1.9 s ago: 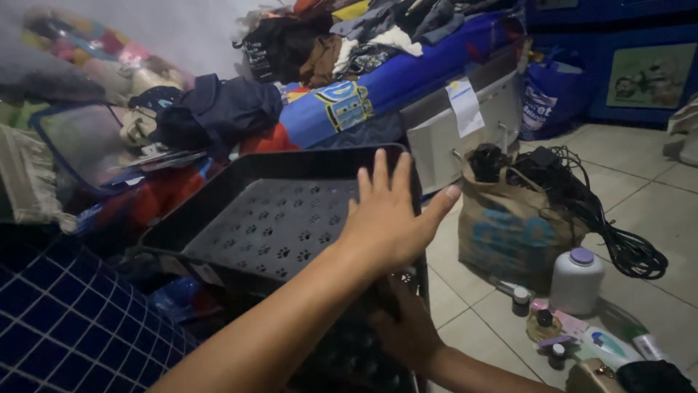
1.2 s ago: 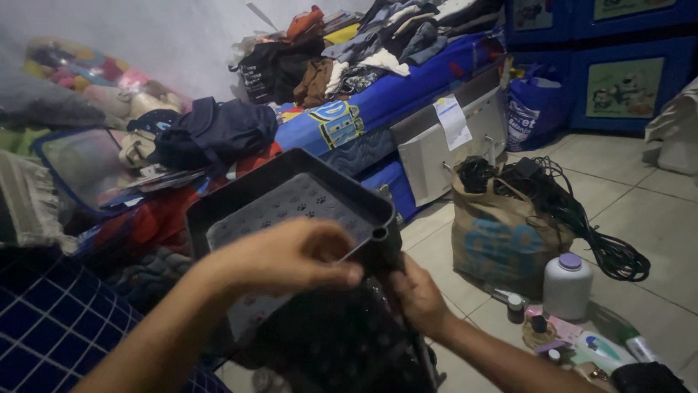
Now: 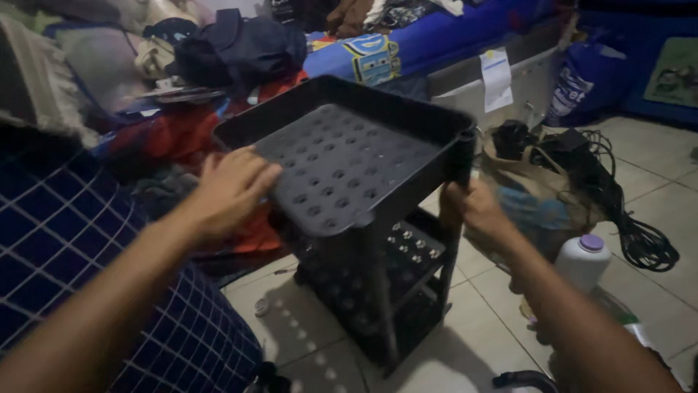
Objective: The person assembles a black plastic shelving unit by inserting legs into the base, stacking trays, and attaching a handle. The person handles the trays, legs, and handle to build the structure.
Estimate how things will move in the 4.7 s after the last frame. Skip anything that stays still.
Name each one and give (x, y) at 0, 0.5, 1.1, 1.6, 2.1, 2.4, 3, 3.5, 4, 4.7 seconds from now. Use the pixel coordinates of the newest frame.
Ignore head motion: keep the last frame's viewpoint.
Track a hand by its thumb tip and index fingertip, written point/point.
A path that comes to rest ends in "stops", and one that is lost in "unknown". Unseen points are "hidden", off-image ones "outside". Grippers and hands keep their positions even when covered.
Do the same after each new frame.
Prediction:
black plastic tiered cart: (354, 213) (374, 213) (334, 213) (343, 217) (335, 210) (326, 214) (341, 216) (338, 209) (355, 205) (355, 205)
black U-shaped cart handle: (526, 380) (526, 380) (526, 380) (526, 380) (526, 380) (526, 380) (526, 380) (526, 380) (453, 245) outside
beige purse with chain strap: (612, 362) (612, 362) (612, 362) (612, 362) (561, 354) (494, 302) hidden hidden hidden hidden
left hand: (289, 172)/(278, 169) (439, 215)/(369, 199) (443, 308)/(445, 261) (423, 302)/(409, 292) (414, 299)/(400, 299) (404, 302)/(392, 299) (421, 299)/(406, 301) (430, 310)/(426, 282) (410, 313)/(404, 271) (77, 201)/(219, 140)
right hand: (447, 185)/(451, 201) (459, 249)/(469, 233) (485, 253)/(494, 237) (588, 359)/(592, 342) (573, 355)/(591, 311) (501, 299)/(516, 286) (480, 293)/(484, 289) outside (611, 323)/(601, 280) (506, 125)/(482, 45)

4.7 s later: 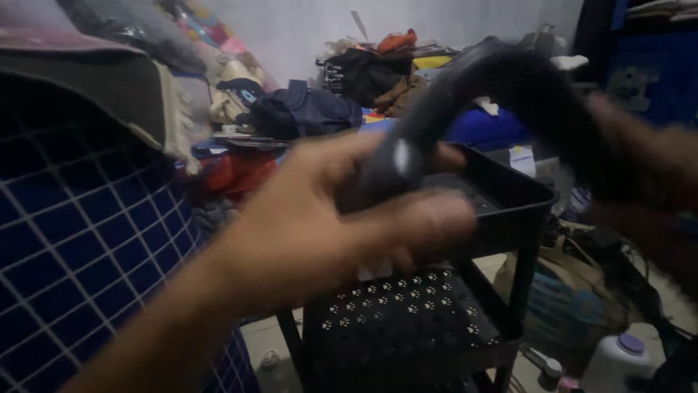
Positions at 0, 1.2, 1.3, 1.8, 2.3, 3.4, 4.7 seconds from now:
black plastic tiered cart: (414, 267) (414, 267) (414, 267) (414, 267) (411, 228) (400, 215) (391, 237)
black U-shaped cart handle: (502, 68) (369, 89) (370, 100) (366, 109) (370, 105) (365, 119) (370, 112)
left hand: (452, 207)/(449, 184) (263, 131)/(275, 149) (267, 134)/(281, 155) (266, 137)/(283, 161) (265, 146)/(283, 158) (282, 175)/(273, 157) (320, 244)/(291, 223)
right hand: (581, 204)/(564, 145) (483, 108)/(498, 120) (475, 118)/(495, 125) (478, 124)/(491, 130) (473, 122)/(481, 131) (475, 121)/(463, 138) (445, 227)/(478, 201)

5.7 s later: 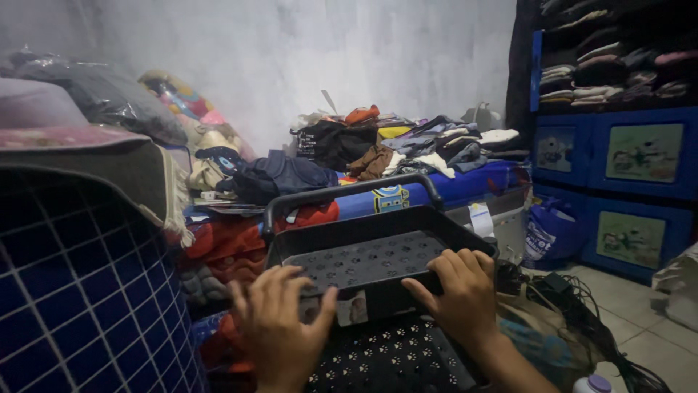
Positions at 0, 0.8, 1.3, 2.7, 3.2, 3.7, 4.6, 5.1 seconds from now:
black plastic tiered cart: (376, 295) (374, 300) (379, 303) (389, 305) (388, 311) (384, 309) (384, 307) (384, 299)
left hand: (334, 295)/(307, 288) (344, 295)/(318, 292) (315, 265)/(299, 277) (284, 242)/(289, 234) (280, 245)/(283, 232) (281, 244)/(277, 231) (286, 241)/(276, 231) (291, 240)/(279, 230)
right hand: (406, 281)/(433, 272) (406, 281)/(433, 275) (406, 284)/(432, 276) (262, 232)/(273, 237) (265, 234)/(273, 234) (262, 238)/(269, 234) (281, 210)/(281, 188) (277, 220)/(268, 207)

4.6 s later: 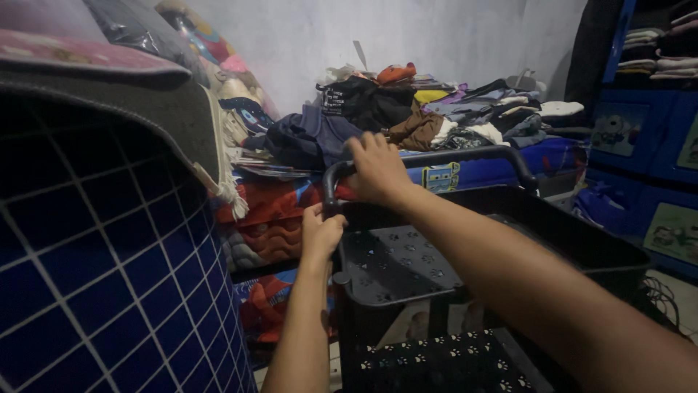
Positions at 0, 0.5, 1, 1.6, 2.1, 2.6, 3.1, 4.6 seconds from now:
black plastic tiered cart: (458, 300) (459, 291) (458, 292) (464, 297) (477, 302) (474, 303) (467, 309) (468, 310)
black U-shaped cart handle: (430, 158) (427, 158) (431, 157) (513, 161) (513, 161) (513, 161) (513, 161) (613, 205)
left hand: (342, 217)/(328, 204) (348, 217)/(331, 204) (348, 218)/(331, 206) (369, 225)/(343, 233) (407, 249)/(388, 255) (365, 224)/(344, 218) (400, 256)/(337, 232) (592, 352)/(553, 345)
right hand: (346, 183)/(348, 156) (337, 193)/(326, 178) (341, 195)/(329, 169) (544, 215)/(534, 200) (554, 218)/(539, 207) (577, 218)/(582, 228) (602, 243)/(577, 247) (638, 353)/(665, 245)

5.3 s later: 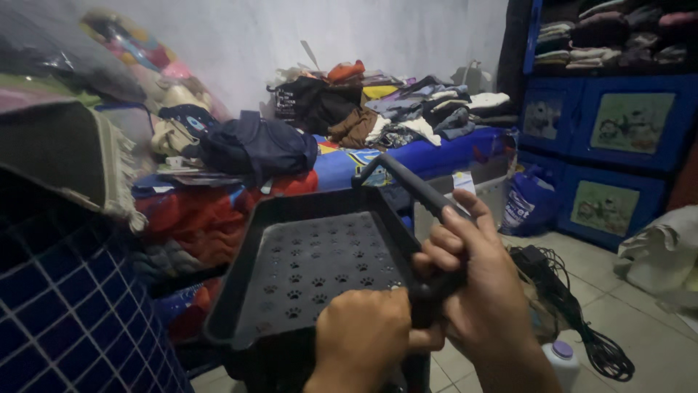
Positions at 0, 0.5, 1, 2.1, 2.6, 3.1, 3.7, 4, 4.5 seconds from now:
black plastic tiered cart: (322, 289) (326, 286) (314, 280) (308, 282) (321, 318) (321, 327) (323, 318) (312, 324) (356, 298)
black U-shaped cart handle: (423, 193) (422, 192) (415, 187) (410, 191) (417, 198) (410, 191) (435, 199) (287, 166) (287, 166)
left hand: (446, 333)/(390, 326) (441, 333)/(387, 323) (429, 317)/(398, 309) (394, 306)/(390, 314) (411, 309)/(395, 315) (444, 328)/(391, 320) (444, 330)/(389, 324) (359, 254)/(340, 260) (288, 255)/(295, 240)
right hand: (455, 212)/(455, 195) (446, 246)/(442, 210) (420, 330)/(434, 284) (421, 331)/(435, 293) (418, 325)/(434, 289) (445, 305)/(438, 276) (481, 329)/(463, 271) (392, 366)/(387, 322) (414, 293)/(416, 253)

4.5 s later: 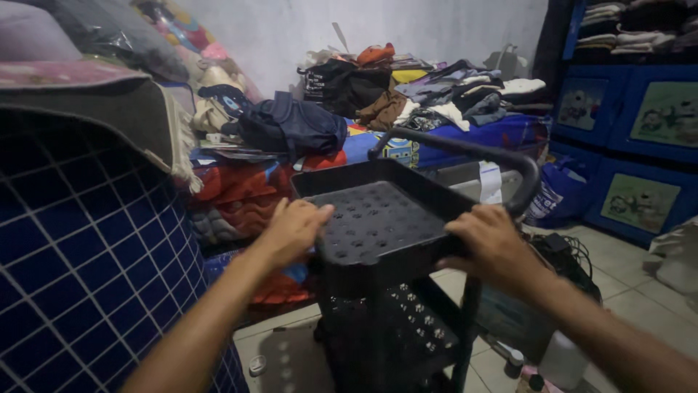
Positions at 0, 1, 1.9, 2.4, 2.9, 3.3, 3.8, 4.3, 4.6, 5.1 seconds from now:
black plastic tiered cart: (387, 267) (361, 265) (398, 260) (412, 257) (413, 258) (411, 260) (419, 260) (418, 258) (402, 255) (397, 255)
black U-shaped cart handle: (464, 147) (464, 147) (464, 147) (364, 138) (339, 129) (345, 133) (316, 125) (332, 94) (326, 83) (394, 83)
left hand: (327, 224)/(332, 212) (434, 250)/(418, 228) (315, 199)/(315, 194) (316, 191)/(309, 176) (318, 194)/(314, 175) (318, 188)/(316, 171) (321, 191)/(314, 172) (326, 193)/(322, 184) (323, 192)/(318, 185) (319, 194)/(322, 191)
right hand: (443, 266)/(447, 229) (458, 205)/(452, 217) (388, 181)/(391, 173) (290, 176)/(310, 170) (295, 173)/(308, 166) (295, 172)/(309, 168) (295, 171)/(310, 166) (308, 157)/(322, 140) (316, 132)/(329, 123) (492, 136)/(479, 140)

